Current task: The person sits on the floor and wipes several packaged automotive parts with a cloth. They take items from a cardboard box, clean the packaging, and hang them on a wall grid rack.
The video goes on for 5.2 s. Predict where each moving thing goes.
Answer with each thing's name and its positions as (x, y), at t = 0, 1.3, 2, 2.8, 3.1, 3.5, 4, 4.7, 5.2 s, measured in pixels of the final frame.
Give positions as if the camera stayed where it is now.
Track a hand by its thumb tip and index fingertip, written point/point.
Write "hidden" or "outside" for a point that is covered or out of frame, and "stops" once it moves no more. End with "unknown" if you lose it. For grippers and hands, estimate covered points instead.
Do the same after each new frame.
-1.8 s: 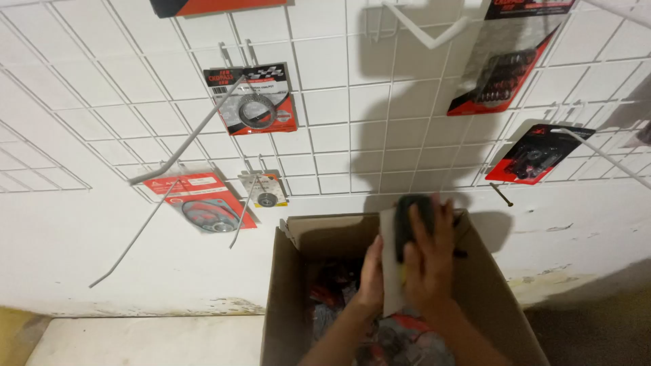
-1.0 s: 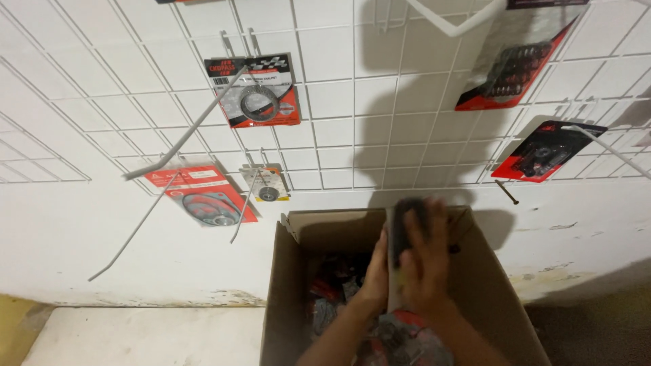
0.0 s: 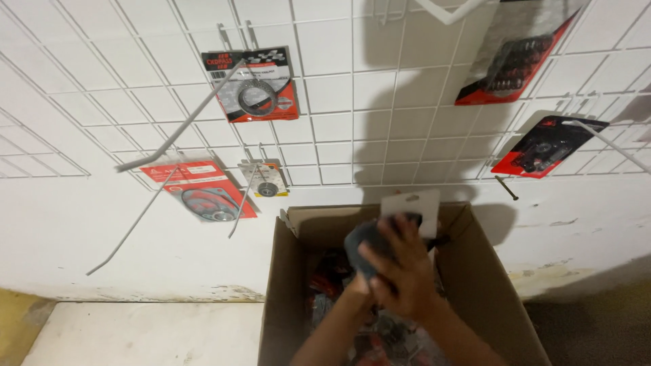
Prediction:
dark gray cloth with yellow trim: (370, 247) (404, 216) (363, 246) (359, 247) (385, 229) (386, 231) (357, 253) (357, 255) (385, 233)
orange and gray oil seal blister pack: (409, 239) (392, 242) (398, 238) (396, 235) (400, 237) (399, 237) (387, 226) (393, 228) (377, 229)
left hand: (374, 228)/(397, 214) (359, 214)/(390, 206) (363, 227)/(378, 208) (346, 210)/(371, 213) (350, 201)/(374, 233) (351, 211)/(379, 219) (345, 220)/(375, 215) (373, 261)/(362, 219) (338, 228)/(367, 219)
right hand: (374, 270)/(366, 240) (393, 238)/(391, 201) (363, 269)/(356, 235) (358, 272)/(347, 239) (375, 255)/(371, 217) (377, 261)/(372, 222) (360, 279)/(348, 247) (361, 288)/(349, 247) (377, 263)/(370, 231)

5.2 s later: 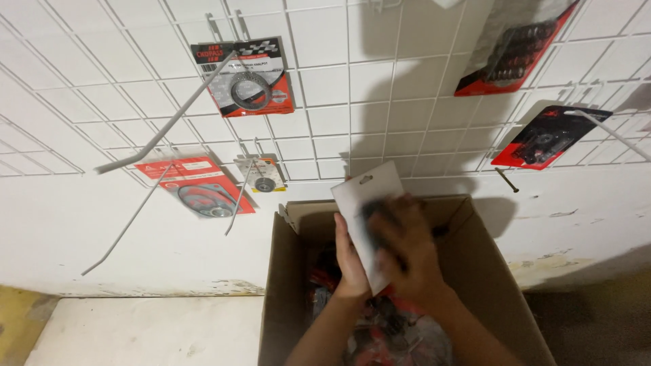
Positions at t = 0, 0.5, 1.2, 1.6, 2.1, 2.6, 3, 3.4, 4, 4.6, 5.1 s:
dark gray cloth with yellow trim: (384, 228) (406, 215) (405, 218) (440, 231) (477, 211) (423, 221) (426, 226) (410, 226) (391, 237) (389, 257) (409, 290)
orange and gray oil seal blister pack: (376, 224) (390, 243) (391, 240) (402, 218) (391, 212) (433, 228) (440, 228) (388, 226) (390, 225) (382, 217) (351, 209)
left hand: (338, 223)/(366, 213) (377, 236)/(395, 213) (369, 227)/(394, 202) (391, 227)/(378, 176) (374, 210)/(378, 188) (409, 239)/(416, 209) (407, 243)/(414, 209) (359, 215)/(373, 202) (362, 207)/(390, 207) (340, 205)/(372, 191) (311, 190)/(318, 181)
right hand: (376, 258)/(369, 226) (394, 241)/(397, 202) (401, 238)/(410, 197) (416, 239)/(444, 207) (469, 232)/(496, 191) (410, 239)/(419, 198) (420, 246)/(417, 202) (411, 252)/(394, 219) (400, 265)/(380, 245) (404, 286)/(381, 251) (377, 283)/(382, 255)

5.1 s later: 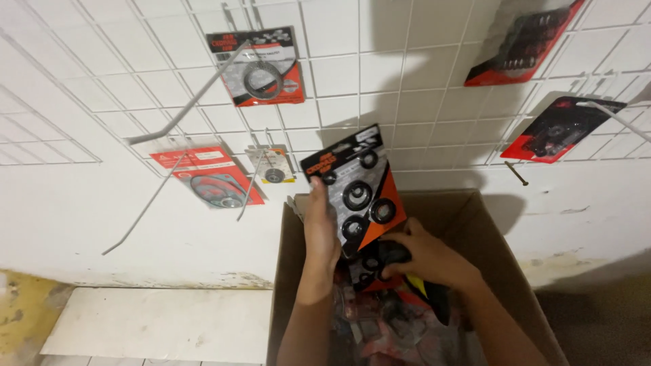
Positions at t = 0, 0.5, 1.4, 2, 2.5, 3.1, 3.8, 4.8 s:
dark gray cloth with yellow trim: (412, 272) (373, 285) (373, 285) (373, 285) (373, 285) (373, 285) (373, 285) (413, 250)
orange and gray oil seal blister pack: (356, 193) (356, 172) outside outside outside outside hidden hidden
left hand: (317, 173)/(324, 167) (305, 163)/(325, 155) unknown
right hand: (381, 269)/(386, 243) (396, 207)/(389, 178) outside outside outside outside (375, 243)/(372, 237) (394, 251)/(385, 227)

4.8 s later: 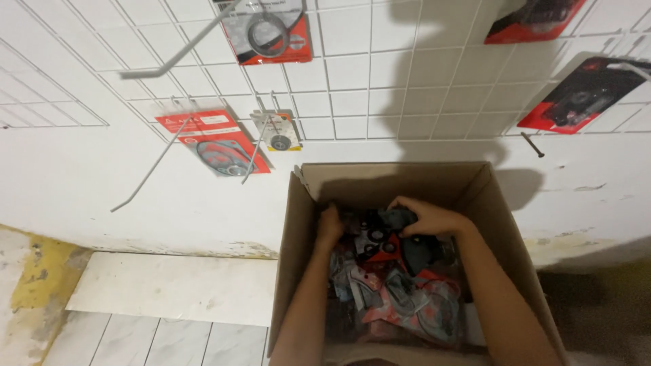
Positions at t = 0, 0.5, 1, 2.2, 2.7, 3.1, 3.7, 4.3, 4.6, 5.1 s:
dark gray cloth with yellow trim: (413, 240) (421, 227) (452, 180) (359, 151) (396, 155) (371, 163) (370, 172) (390, 161) (408, 163) (374, 164)
small clear parts bag with black header card: hidden (373, 212) (393, 192) (372, 155) (382, 161) (385, 159) (366, 157) (368, 164) (362, 162) (376, 155)
left hand: (336, 223)/(336, 213) (366, 189)/(374, 173) (381, 167)/(376, 142) (348, 147)/(398, 136) (355, 147)/(406, 147) (359, 151)/(405, 144) (323, 140)/(382, 123) (333, 153)/(379, 129) (331, 151)/(378, 125) (350, 151)/(395, 138)
right hand: (397, 236)/(389, 210) (411, 235)/(392, 184) (422, 186)/(428, 157) (367, 215)/(366, 169) (395, 206)/(391, 174) (385, 213)/(380, 192) (385, 225)/(376, 208) (398, 224)/(394, 196) (404, 219)/(403, 194) (382, 216)/(377, 189)

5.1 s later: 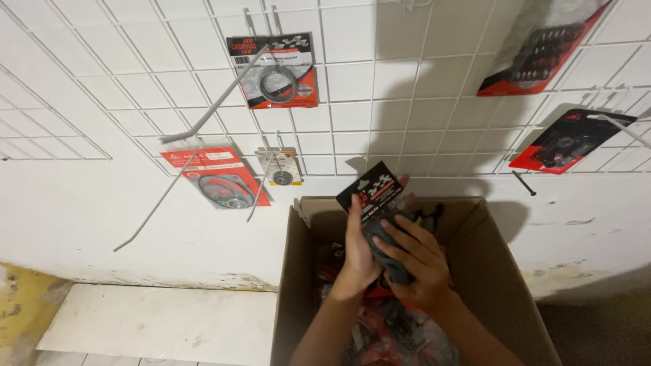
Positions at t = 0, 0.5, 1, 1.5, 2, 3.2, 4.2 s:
dark gray cloth with yellow trim: (395, 246) (420, 227) (397, 246) (398, 246) (404, 240) (401, 251) (392, 259)
small clear parts bag with black header card: (378, 203) (385, 213) (389, 212) (390, 211) (374, 208) (397, 214) (374, 206)
left hand: (354, 200)/(396, 186) (359, 190)/(405, 199) (364, 197)/(414, 197) (360, 196)/(402, 197) (340, 185)/(402, 191) (375, 204)/(410, 199) (341, 190)/(394, 175)
right hand: (386, 264)/(381, 236) (409, 236)/(402, 222) (394, 265)/(389, 240) (395, 261)/(392, 239) (402, 252)/(391, 244) (397, 264)/(393, 242) (397, 281)/(385, 260)

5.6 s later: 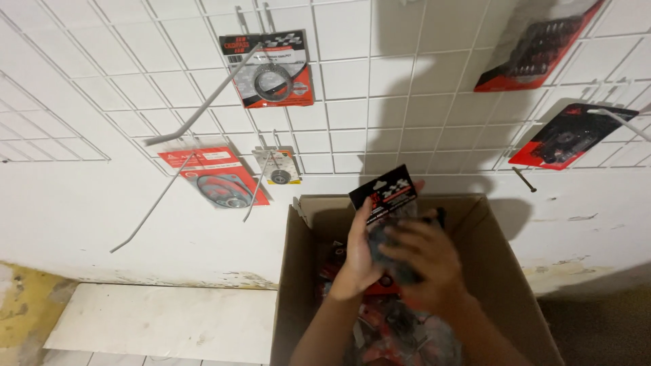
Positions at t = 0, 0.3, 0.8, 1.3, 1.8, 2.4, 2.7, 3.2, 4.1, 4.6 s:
dark gray cloth with yellow trim: (395, 250) (397, 249) (423, 227) (397, 256) (419, 240) (400, 259) (399, 264) (427, 232) (421, 245) (422, 234)
small clear parts bag with black header card: (389, 208) (392, 209) (388, 212) (389, 210) (370, 207) (370, 207) (371, 208) (366, 207) (381, 211) (391, 210)
left hand: (365, 194)/(409, 189) (371, 201)/(413, 192) (370, 199)/(409, 197) (362, 195)/(412, 206) (336, 180)/(389, 177) (326, 187)/(388, 176) (334, 192)/(389, 173) (328, 193)/(380, 173) (349, 189)/(379, 190) (408, 204)/(380, 177)
right hand: (393, 263)/(386, 241) (392, 266)/(387, 241) (416, 250)/(410, 221) (393, 276)/(387, 256) (407, 257)/(404, 244) (400, 283)/(391, 264) (394, 287)/(388, 268) (415, 250)/(412, 234) (417, 242)/(417, 223) (408, 245)/(416, 213)

